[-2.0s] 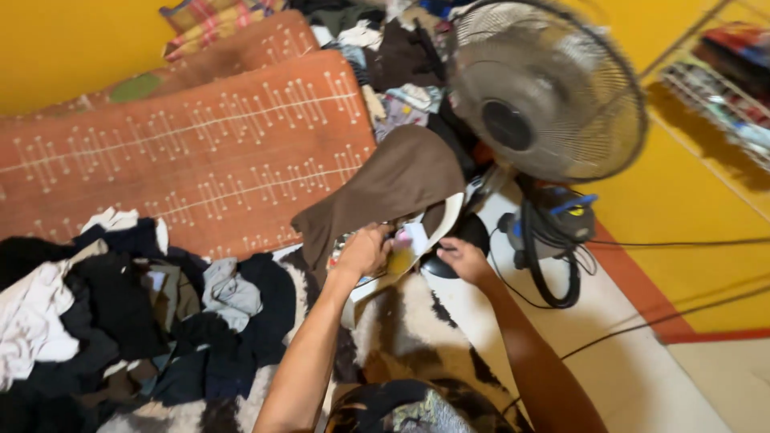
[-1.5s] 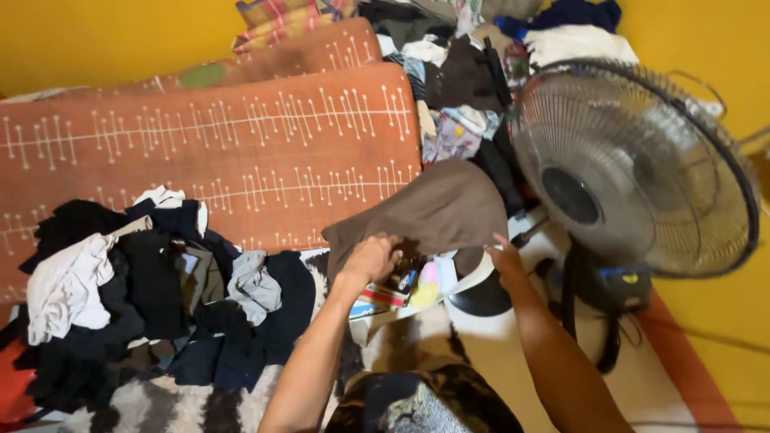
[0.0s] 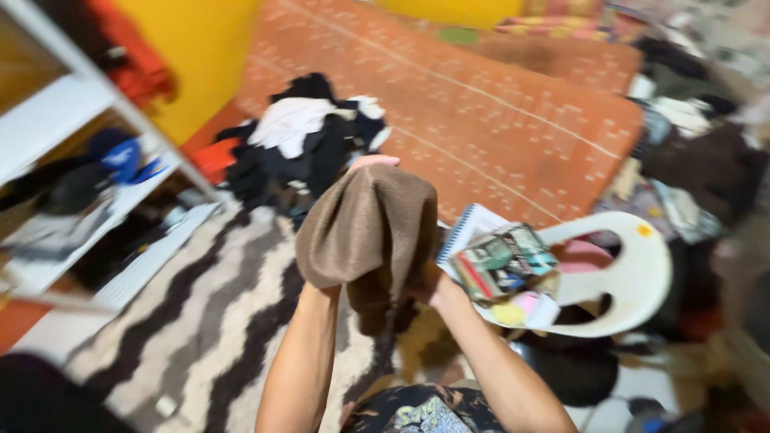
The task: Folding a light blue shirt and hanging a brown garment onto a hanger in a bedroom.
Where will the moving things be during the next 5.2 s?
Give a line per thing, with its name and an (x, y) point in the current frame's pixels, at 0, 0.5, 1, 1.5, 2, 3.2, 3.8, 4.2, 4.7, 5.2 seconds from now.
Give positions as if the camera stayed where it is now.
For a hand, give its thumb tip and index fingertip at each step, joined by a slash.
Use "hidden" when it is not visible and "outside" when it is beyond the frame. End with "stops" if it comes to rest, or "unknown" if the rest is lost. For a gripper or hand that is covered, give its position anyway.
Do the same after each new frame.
brown garment: (367, 235) (328, 268) (401, 238) (534, 302) (671, 345) outside outside outside outside outside
left hand: (341, 215)/(348, 198) (319, 243)/(328, 230) (368, 161)/(372, 152) (546, 267)/(570, 265) outside outside outside outside outside outside
right hand: (411, 250)/(395, 251) (423, 250)/(446, 233) (494, 224)/(483, 210) (644, 301)/(625, 273) (741, 366)/(767, 349) outside outside outside outside outside

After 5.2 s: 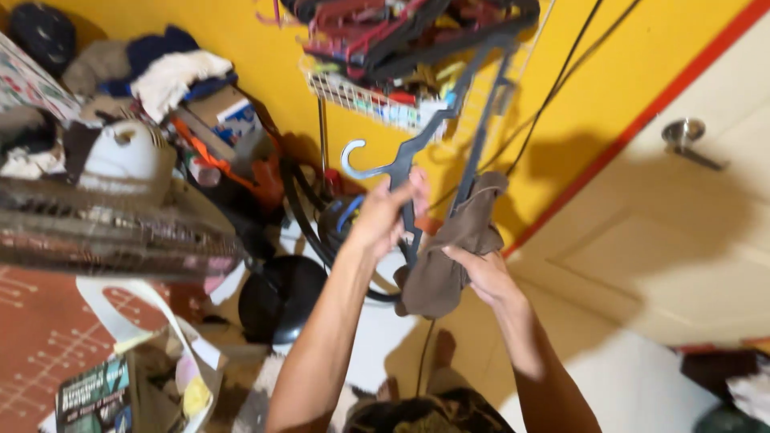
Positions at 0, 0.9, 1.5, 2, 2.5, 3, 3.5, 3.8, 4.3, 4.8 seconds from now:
brown garment: (455, 250) (434, 388) (360, 393) (357, 336) (292, 412) (303, 427) outside outside outside outside
dark gray plastic hanger: (439, 156) (382, 291) (308, 264) (267, 317) (263, 323) (203, 364) (287, 335) (251, 339) (201, 375) outside
left hand: (416, 180)/(421, 173) (344, 263)/(366, 253) (278, 337)/(306, 318) (229, 339)/(253, 340) (205, 369)/(235, 339) (148, 412)/(175, 405) outside outside outside outside
right hand: (448, 248)/(447, 226) (429, 368)/(421, 349) (347, 362)/(350, 335) (368, 336)/(361, 302) (298, 372)/(283, 367) (321, 331)/(282, 332) (274, 401)/(265, 388) (248, 400)/(246, 396) (193, 427)/(186, 423) outside

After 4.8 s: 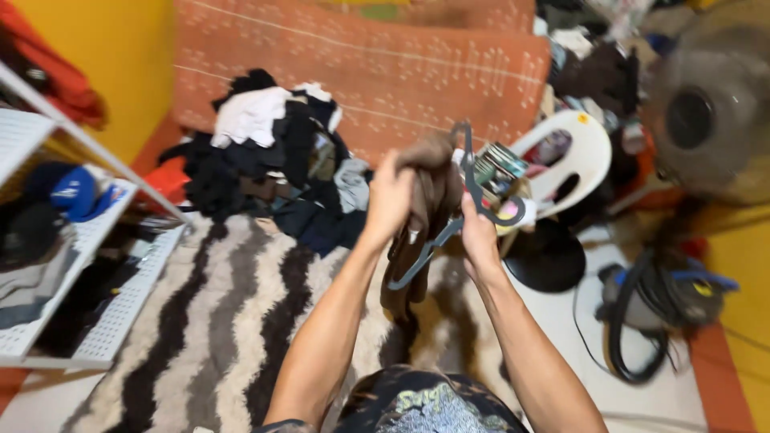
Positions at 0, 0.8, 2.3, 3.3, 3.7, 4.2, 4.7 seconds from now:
brown garment: (423, 210) (384, 220) (390, 177) (449, 242) (397, 242) (196, 236) (85, 175)
dark gray plastic hanger: (455, 207) (422, 118) (454, 63) (467, 107) (365, 140) (164, 132) (31, 69)
left hand: (410, 170)/(414, 157) (295, 251)/(276, 243) (503, 195)/(474, 173) (323, 127)/(321, 128) (297, 182)/(278, 186) (104, 206)/(104, 202) outside/(7, 148)
right hand: (467, 196)/(455, 210) (432, 112)/(429, 120) (467, 42)/(468, 72) (489, 96)/(505, 127) (374, 124)/(396, 143) (229, 124)/(206, 96) (81, 50)/(46, 23)

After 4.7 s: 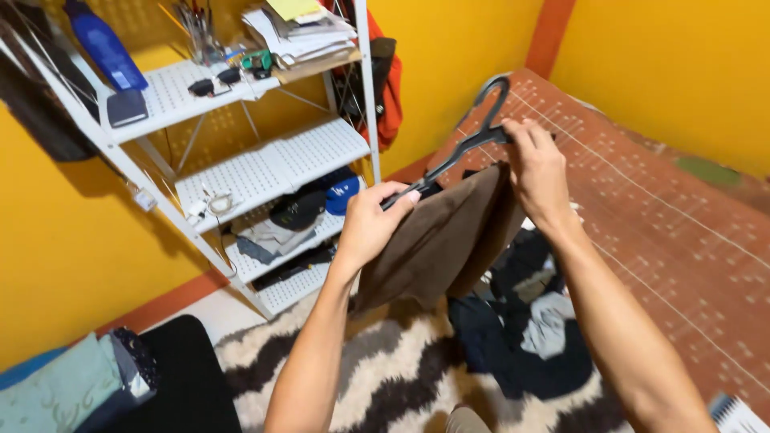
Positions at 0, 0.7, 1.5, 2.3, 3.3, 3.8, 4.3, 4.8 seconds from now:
brown garment: (439, 241) (433, 131) (406, 56) (417, 14) (421, 0) (415, 5) (414, 11) (422, 11)
dark gray plastic hanger: (469, 150) (433, 44) outside outside outside outside outside outside
left hand: (410, 198)/(408, 194) (413, 117)/(400, 101) (412, 57)/(396, 30) (384, 6)/outside outside outside outside outside
right hand: (506, 147)/(504, 123) (462, 29)/(454, 5) outside outside outside outside outside outside

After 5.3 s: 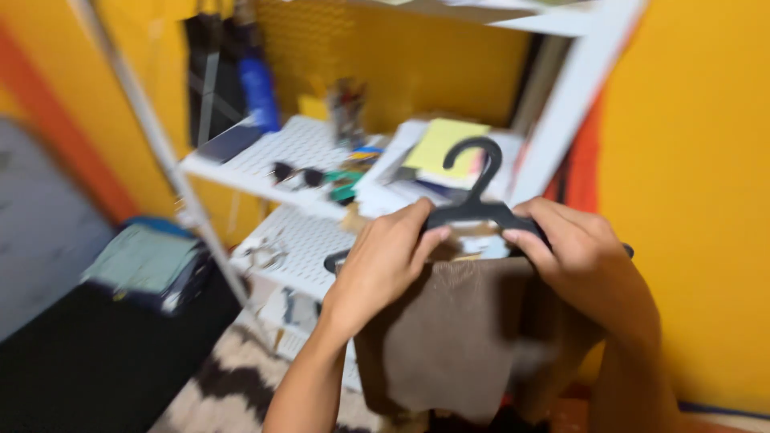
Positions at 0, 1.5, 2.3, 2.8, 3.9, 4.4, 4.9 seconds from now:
brown garment: (463, 337) outside hidden hidden hidden hidden hidden

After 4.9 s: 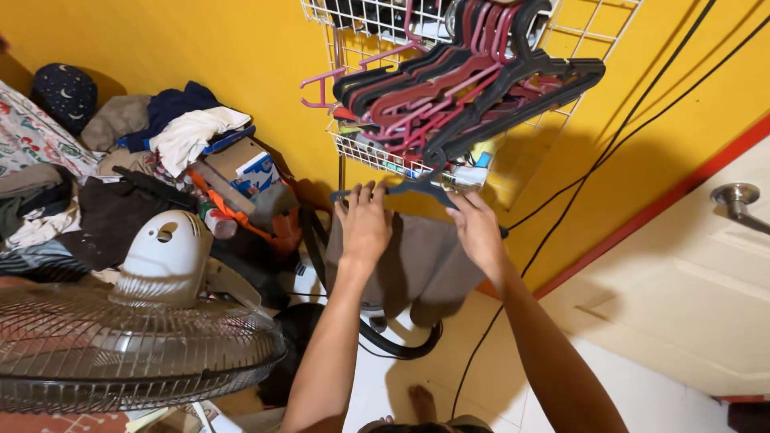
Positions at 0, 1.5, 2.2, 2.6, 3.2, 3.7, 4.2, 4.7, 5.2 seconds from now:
brown garment: (415, 265) (426, 252) stops
dark gray plastic hanger: (419, 192) (437, 209) (437, 209) (437, 209) hidden hidden hidden hidden hidden
left hand: (389, 213)/(382, 182) (389, 261)/(368, 228) outside/(331, 421) outside outside outside outside outside outside
right hand: (452, 210)/(449, 192) (424, 273)/(438, 239) outside/(435, 387) outside outside outside outside outside outside

